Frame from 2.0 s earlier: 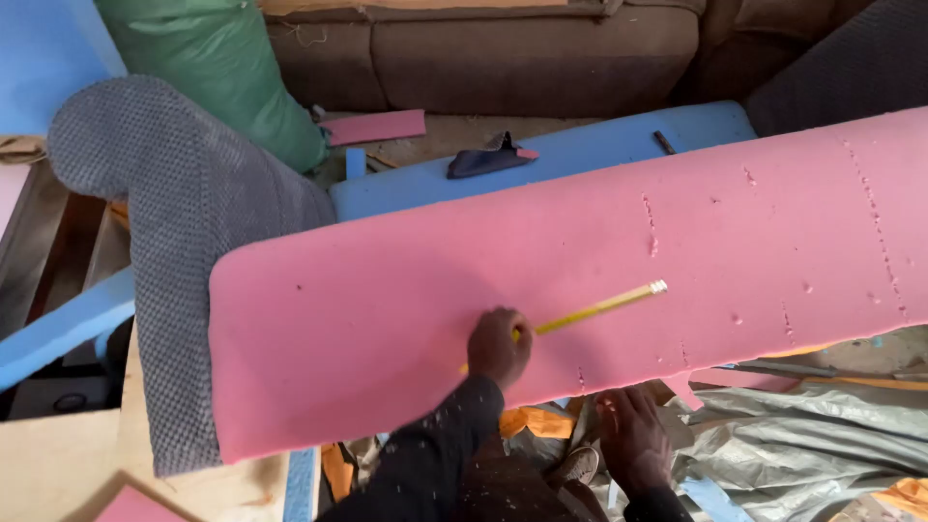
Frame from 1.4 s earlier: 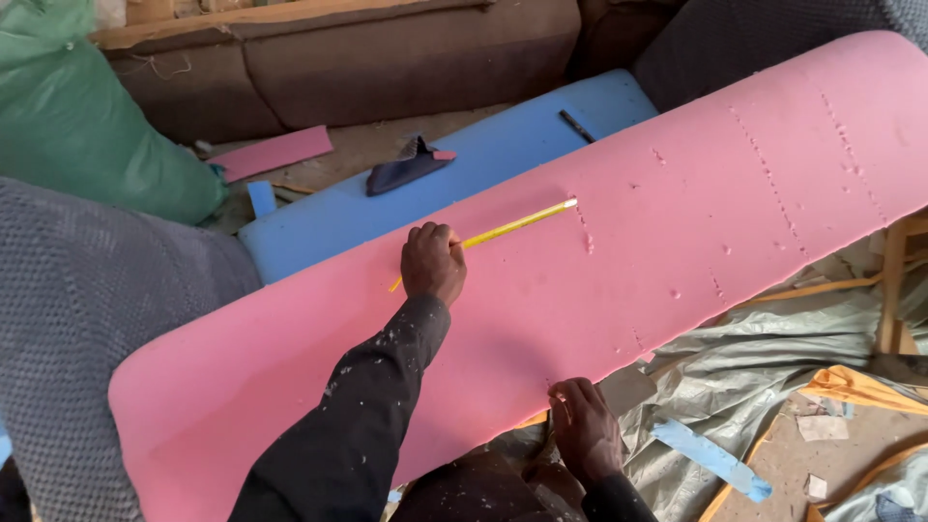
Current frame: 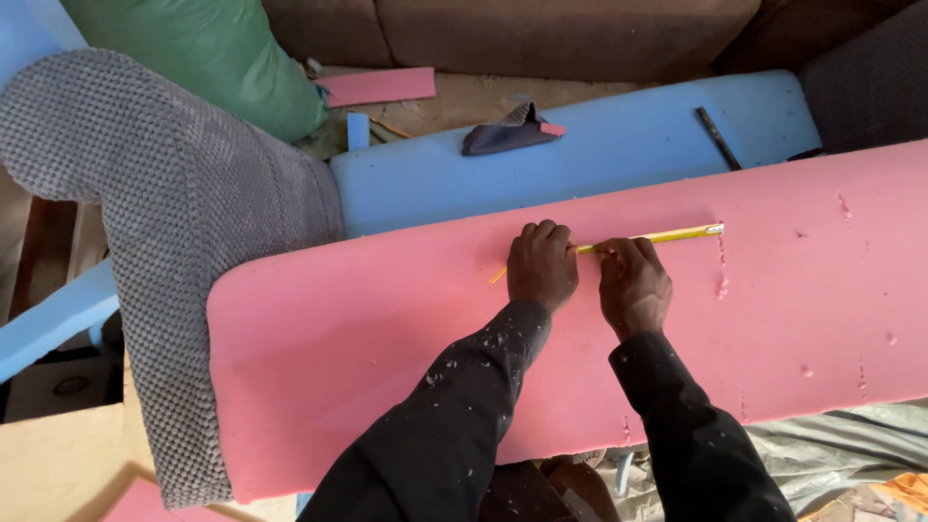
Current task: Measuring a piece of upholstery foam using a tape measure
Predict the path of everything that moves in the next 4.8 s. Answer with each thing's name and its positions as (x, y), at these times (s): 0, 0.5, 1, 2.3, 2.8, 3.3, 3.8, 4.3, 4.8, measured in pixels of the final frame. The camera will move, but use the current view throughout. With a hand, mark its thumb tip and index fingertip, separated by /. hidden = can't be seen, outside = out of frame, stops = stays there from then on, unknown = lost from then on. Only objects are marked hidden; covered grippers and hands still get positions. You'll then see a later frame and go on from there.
yellow tape measure: (597, 246) (613, 230) (612, 222) (486, 269) (492, 266) (496, 261) (484, 263) (481, 240) (477, 239)
left hand: (571, 255)/(565, 253) (567, 248)/(564, 244) (560, 242)/(556, 241) (440, 284)/(439, 284) (441, 276)/(443, 279) (441, 268)/(444, 273) (448, 270)/(443, 271) (439, 263)/(434, 264) (435, 261)/(432, 262)
right hand: (609, 257)/(603, 252) (614, 252)/(608, 251) (619, 343)/(614, 340) (621, 340)/(619, 336) (623, 338)/(621, 332) (624, 336)/(621, 329) (480, 279)/(483, 274) (480, 295)/(479, 294) (484, 294)/(484, 293)

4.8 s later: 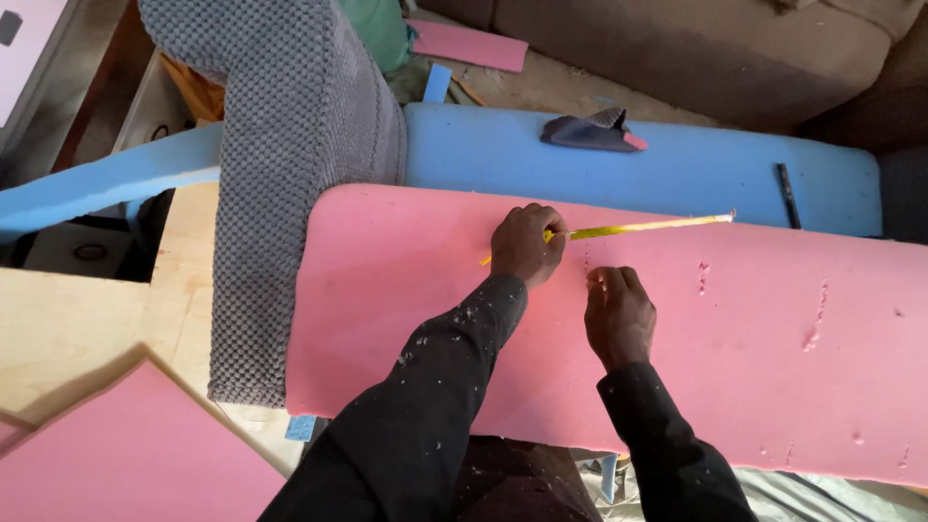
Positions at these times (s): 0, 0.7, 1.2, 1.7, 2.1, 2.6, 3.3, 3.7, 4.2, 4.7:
yellow tape measure: (612, 229) (475, 233) (484, 239) (474, 236) (469, 230) (484, 217) (484, 198) (484, 206) (384, 225) (372, 227)
left hand: (560, 239)/(556, 238) (425, 229)/(425, 234) (441, 231)/(437, 233) (443, 232)/(439, 229) (443, 231)/(437, 229) (436, 221)/(431, 222) (435, 213)/(432, 213) (433, 217)/(429, 218) (338, 227)/(341, 225) (327, 222)/(326, 223)
right hand: (595, 283)/(594, 282) (587, 360)/(583, 355) (581, 339)/(583, 335) (480, 244)/(483, 241) (477, 243)/(479, 239) (470, 262)/(469, 260) (478, 228)/(479, 227) (480, 298)/(481, 296) (487, 301)/(490, 297) (472, 299)/(476, 296)

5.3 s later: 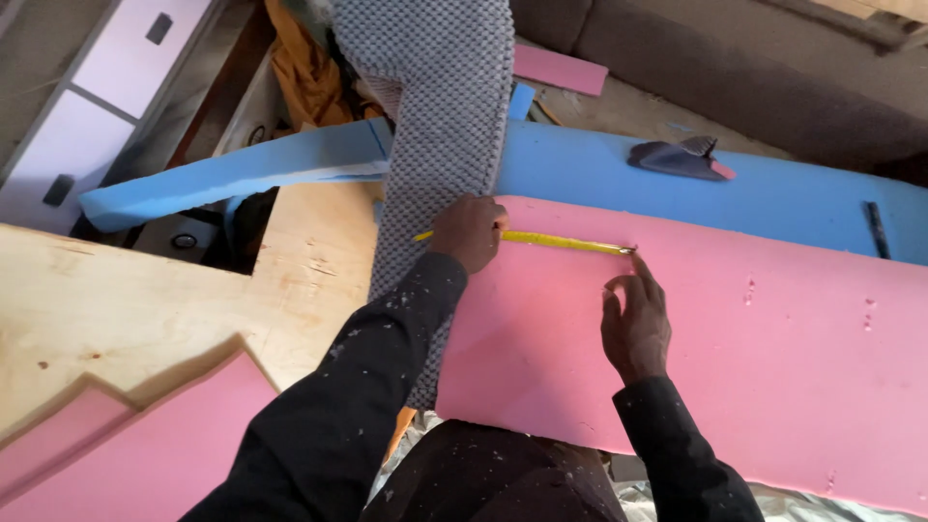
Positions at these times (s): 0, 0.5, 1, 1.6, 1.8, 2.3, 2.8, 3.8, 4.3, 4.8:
yellow tape measure: (539, 238) (532, 236) (544, 221) (547, 198) (527, 181) (537, 221) (528, 226) (762, 484) (761, 474) (749, 468)
left hand: (497, 232)/(495, 235) (502, 229)/(501, 229) (497, 221)/(500, 223) (496, 214)/(498, 211) (481, 221)/(481, 219) (491, 247)/(485, 233) (479, 244)/(480, 242) (707, 464)/(707, 469) (708, 463)/(708, 464) (699, 457)/(697, 462)
right hand: (607, 293)/(610, 291) (530, 247)/(532, 245) (527, 260)/(527, 261) (519, 283)/(518, 279) (505, 285)/(503, 280) (507, 302)/(488, 265) (506, 290)/(507, 289) outside outside/(771, 518) (746, 487)/(748, 480)

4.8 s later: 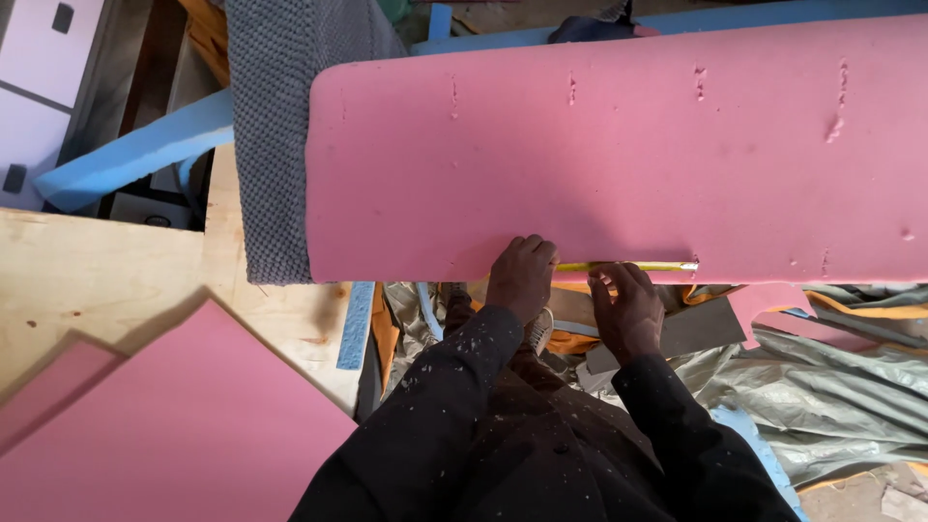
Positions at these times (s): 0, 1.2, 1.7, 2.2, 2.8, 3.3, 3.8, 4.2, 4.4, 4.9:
yellow tape measure: (594, 265) (594, 259) (596, 258) (596, 259) (602, 259) (515, 247) (481, 261) stops
left hand: (548, 267)/(544, 271) (549, 268)/(548, 262) (549, 267)/(546, 262) (549, 266)/(548, 262) (550, 266)/(551, 260) (460, 259)/(462, 254) (433, 264)/(434, 259) stops
right hand: (591, 282)/(593, 277) (576, 271)/(579, 272) (575, 273)/(582, 279) (574, 290)/(578, 290) (571, 329)/(576, 328) (580, 306)/(585, 311) (575, 295)/(578, 297) (574, 287)/(579, 289) (550, 341)/(557, 343) (516, 293)/(521, 294)

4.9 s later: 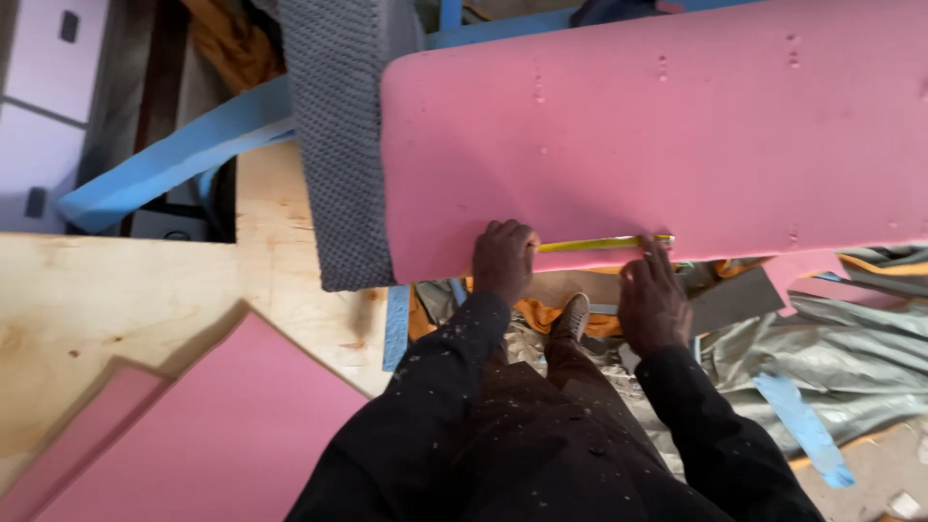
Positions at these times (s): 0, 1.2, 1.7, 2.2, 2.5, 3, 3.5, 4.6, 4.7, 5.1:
yellow tape measure: (580, 245) (562, 231) (562, 224) (559, 226) (502, 236) (457, 253) (458, 250) (453, 219) stops
left hand: (531, 251)/(534, 246) (512, 249)/(509, 244) (509, 245)/(506, 241) (508, 247)/(507, 240) (454, 248)/(454, 245) (413, 250)/(413, 250) (413, 254)/(413, 248) (409, 239)/(407, 236) stops
right hand: (624, 273)/(628, 274) (560, 264)/(565, 263) (557, 259)/(562, 257) (555, 269)/(563, 273) (581, 308)/(587, 306) (544, 285)/(546, 281) (514, 279)/(516, 278) (446, 277)/(449, 274) (447, 268)/(449, 266) (446, 282)/(451, 281)

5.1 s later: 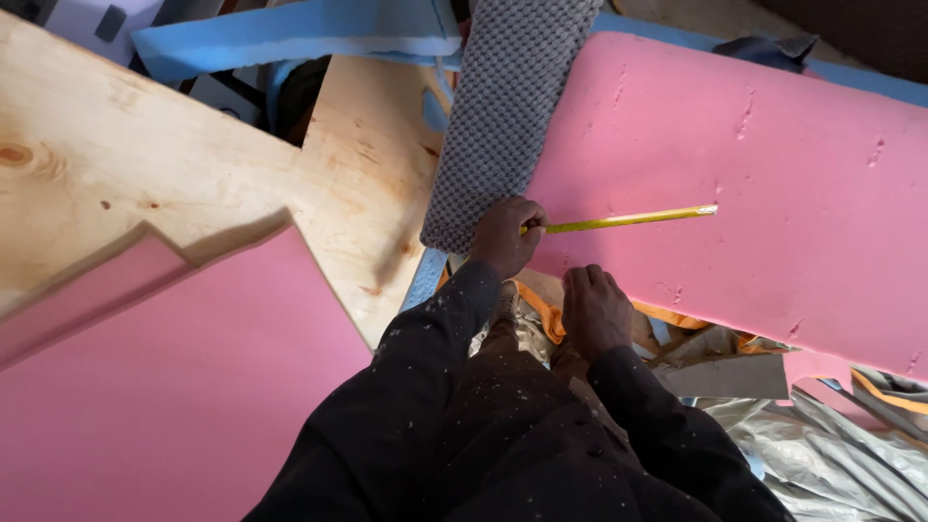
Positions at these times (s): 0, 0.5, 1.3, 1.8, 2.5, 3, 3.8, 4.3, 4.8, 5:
yellow tape measure: (602, 222) (609, 202) (691, 239) (707, 244) (699, 216) (702, 207) (698, 207) (713, 203) (716, 190) (715, 189)
left hand: (543, 231)/(543, 224) (541, 225)/(541, 223) (674, 286)/(672, 282) (731, 278)/(712, 272) (746, 137)/(742, 96) (740, 148)/(766, 84) (710, 206)/(767, 82) (702, 204)/(765, 78) stops
right hand: (567, 286)/(571, 286) (582, 319)/(587, 322) (716, 335)/(699, 321) (673, 309)/(701, 297) (641, 326)/(661, 327) (639, 324)/(661, 324) (639, 321)/(655, 323) (760, 151)/(755, 140) (761, 107)/(759, 92) (759, 94)/(761, 85)

